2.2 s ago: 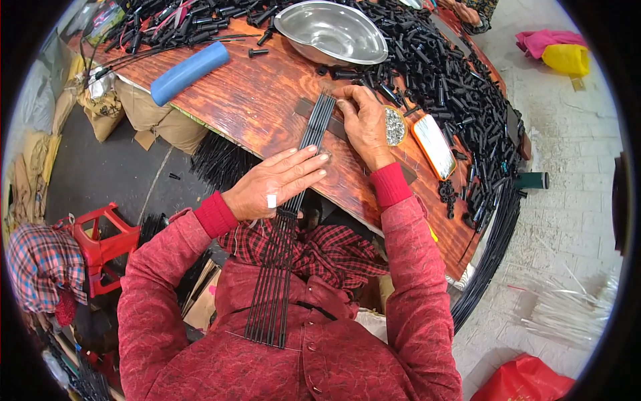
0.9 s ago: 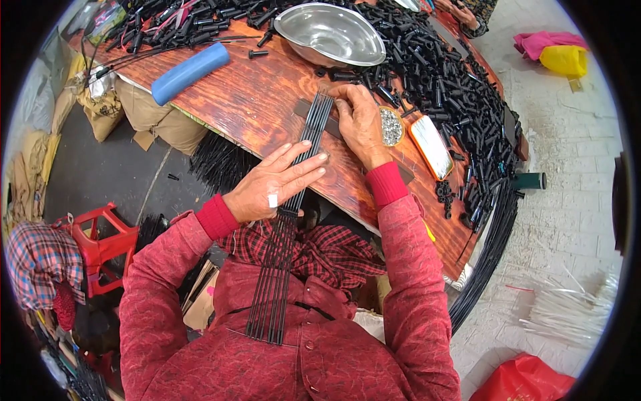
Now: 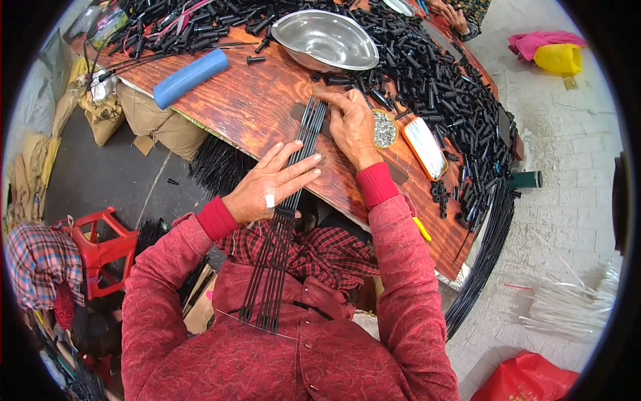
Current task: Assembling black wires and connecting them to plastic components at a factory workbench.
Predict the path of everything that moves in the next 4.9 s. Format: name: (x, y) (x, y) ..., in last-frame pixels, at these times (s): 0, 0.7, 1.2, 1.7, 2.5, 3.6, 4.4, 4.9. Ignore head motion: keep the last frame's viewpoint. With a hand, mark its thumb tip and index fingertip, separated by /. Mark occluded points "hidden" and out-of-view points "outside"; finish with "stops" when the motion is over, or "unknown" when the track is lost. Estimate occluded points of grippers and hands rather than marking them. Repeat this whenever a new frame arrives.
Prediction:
thin silver wire pin: hidden hidden hidden hidden (329, 102) (327, 116) stops
left hand: (297, 209)/(320, 171) (298, 209)/(317, 171) (298, 210)/(318, 172) (298, 210)/(317, 172) (292, 196)/(317, 170) (272, 203)/(311, 183) (279, 198)/(313, 182) (272, 201)/(310, 182)
right hand: (335, 108)/(321, 95) (335, 108)/(322, 93) (334, 107)/(321, 94) (331, 104)/(317, 91) (346, 106)/(343, 99) (374, 116)/(376, 113) (425, 139)/(426, 139) (431, 137)/(432, 136)

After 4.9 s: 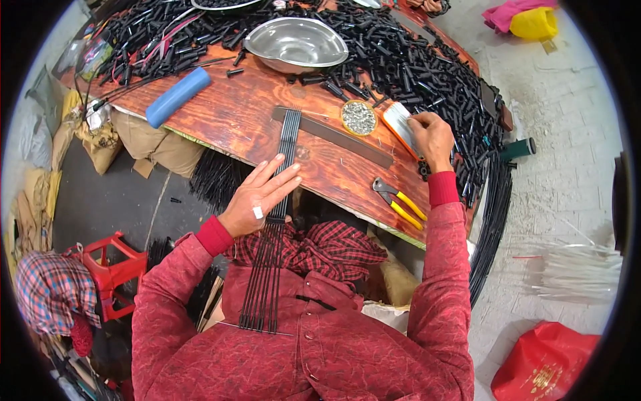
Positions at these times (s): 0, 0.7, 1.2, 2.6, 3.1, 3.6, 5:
thin silver wire pin: (407, 119) (372, 96) (300, 110) (297, 111) stops
right hand: (411, 120)/(413, 119) (380, 102)/(376, 101) (312, 104)/(312, 102) (310, 105)/(311, 103) (307, 105)/(310, 103) (305, 105)/(306, 102) (303, 90)/(296, 80)

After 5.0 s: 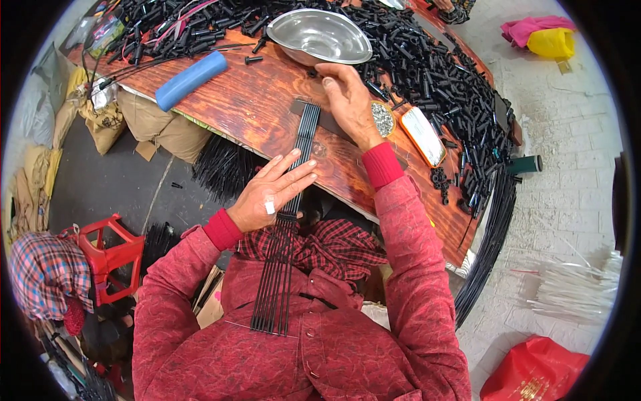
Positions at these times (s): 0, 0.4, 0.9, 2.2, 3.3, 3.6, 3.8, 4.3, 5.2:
bundle of long black wire ribs: hidden (286, 212) (287, 213) (306, 185) (308, 185) (319, 177) (321, 171) (397, 215) (390, 201)
thin silver wire pin: hidden hidden hidden hidden hidden hidden hidden (324, 249) (310, 272)
thin silver wire pin: (311, 102) (319, 103) (316, 103) hidden hidden hidden hidden (326, 242) (311, 266)
right hand: (325, 84)/(318, 74) (349, 113)/(348, 106) (337, 109)/(343, 107) (298, 235)/(292, 223) (295, 239)/(301, 229) (312, 243)/(315, 234) (320, 244)/(323, 236) (507, 229)/(484, 207) (425, 164)/(419, 160)

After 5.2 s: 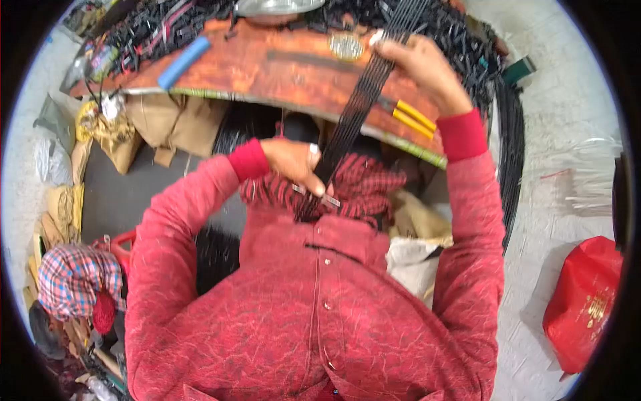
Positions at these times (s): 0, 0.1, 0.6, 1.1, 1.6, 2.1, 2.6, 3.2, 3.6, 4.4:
bundle of long black wire ribs: (365, 95) (368, 84) (364, 83) (357, 85) (351, 77) (352, 170) (337, 222) (348, 215) (322, 129) (341, 92)
thin silver wire pin: (317, 197) (313, 197) (319, 204) hidden hidden hidden (271, 223) (271, 207) hidden hidden
thin silver wire pin: (319, 194) (315, 193) (321, 201) hidden hidden hidden (277, 222) (277, 208) hidden hidden
left hand: (322, 198)/(326, 196) (319, 197)/(320, 194) (319, 198)/(323, 197) (316, 200)/(322, 199) (303, 186)/(309, 186) (275, 202)/(278, 203) (279, 229)/(282, 231) (313, 189)/(316, 193) (285, 176)/(291, 174) (359, 48)/(366, 53)
right hand: (375, 46)/(376, 52) (376, 44)/(371, 46) (369, 51)/(361, 51) (369, 45)/(356, 50) (378, 98)/(381, 107) (320, 188)/(329, 172) (308, 223)/(322, 232) (309, 205)/(319, 217) (287, 107)/(298, 125) (328, 90)/(338, 70)

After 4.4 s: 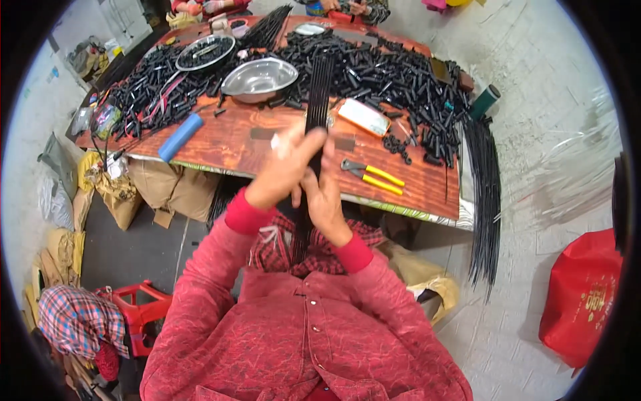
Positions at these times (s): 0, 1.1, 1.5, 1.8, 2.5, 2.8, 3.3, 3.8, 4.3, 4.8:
bundle of long black wire ribs: (311, 165) (311, 163) (318, 167) (321, 287) stops
thin silver wire pin: hidden (293, 115) (298, 112) (322, 168) (324, 163) (331, 163) (341, 165) stops
thin silver wire pin: hidden (291, 121) (296, 118) (322, 173) (336, 172) (333, 173) (342, 172) stops
left hand: (320, 127)/(329, 128) (317, 126)/(330, 132) (305, 115)/(333, 129) (332, 177)/(343, 184) (308, 163)/(324, 157) (304, 159)/(314, 154) (322, 165)/(328, 159) (319, 164)/(325, 160) (319, 165)/(318, 161) (318, 166)/(317, 163)
right hand: (301, 164)/(310, 143) (307, 100)/(307, 111) (329, 111)/(321, 106) (433, 350)/(394, 335) (326, 195)/(315, 200) (321, 194)/(313, 200) (319, 198)/(313, 200) (315, 200)/(309, 191) (315, 198)/(309, 198) (323, 186)/(312, 188)

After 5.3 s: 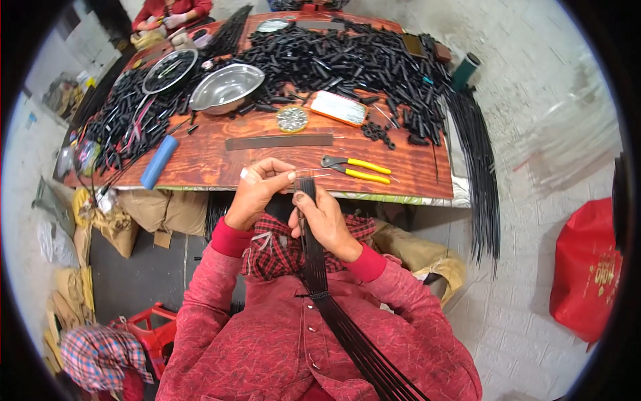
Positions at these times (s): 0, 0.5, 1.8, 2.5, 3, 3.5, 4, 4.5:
bundle of long black wire ribs: (319, 295) (332, 289) (353, 287) (354, 289) (352, 289) (348, 291) (332, 295) (331, 294)
thin silver wire pin: (312, 176) (339, 174) (369, 178) (366, 178) (366, 179) (366, 178) (345, 176) (339, 174)
thin silver wire pin: (306, 188) (340, 179) (364, 183) (360, 182) (362, 185) (354, 182) (334, 180) (328, 179)
black plastic tube connector: (418, 141) (418, 141) (418, 141) (418, 141) (416, 146) (343, 140) (319, 145) (324, 150)
left hand: (295, 173)/(294, 171) (361, 135)/(358, 139) (394, 118)/(403, 116) (400, 124)/(405, 118) (407, 144)/(412, 142) (345, 145)/(346, 136) (319, 149)/(315, 141) (305, 150)/(300, 142)
right hand: (300, 191)/(294, 197) (343, 194)/(336, 202) (363, 196)/(353, 202) (361, 196)/(351, 202) (364, 198)/(352, 206) (356, 199)/(345, 206) (337, 197)/(330, 205) (332, 194)/(325, 203)

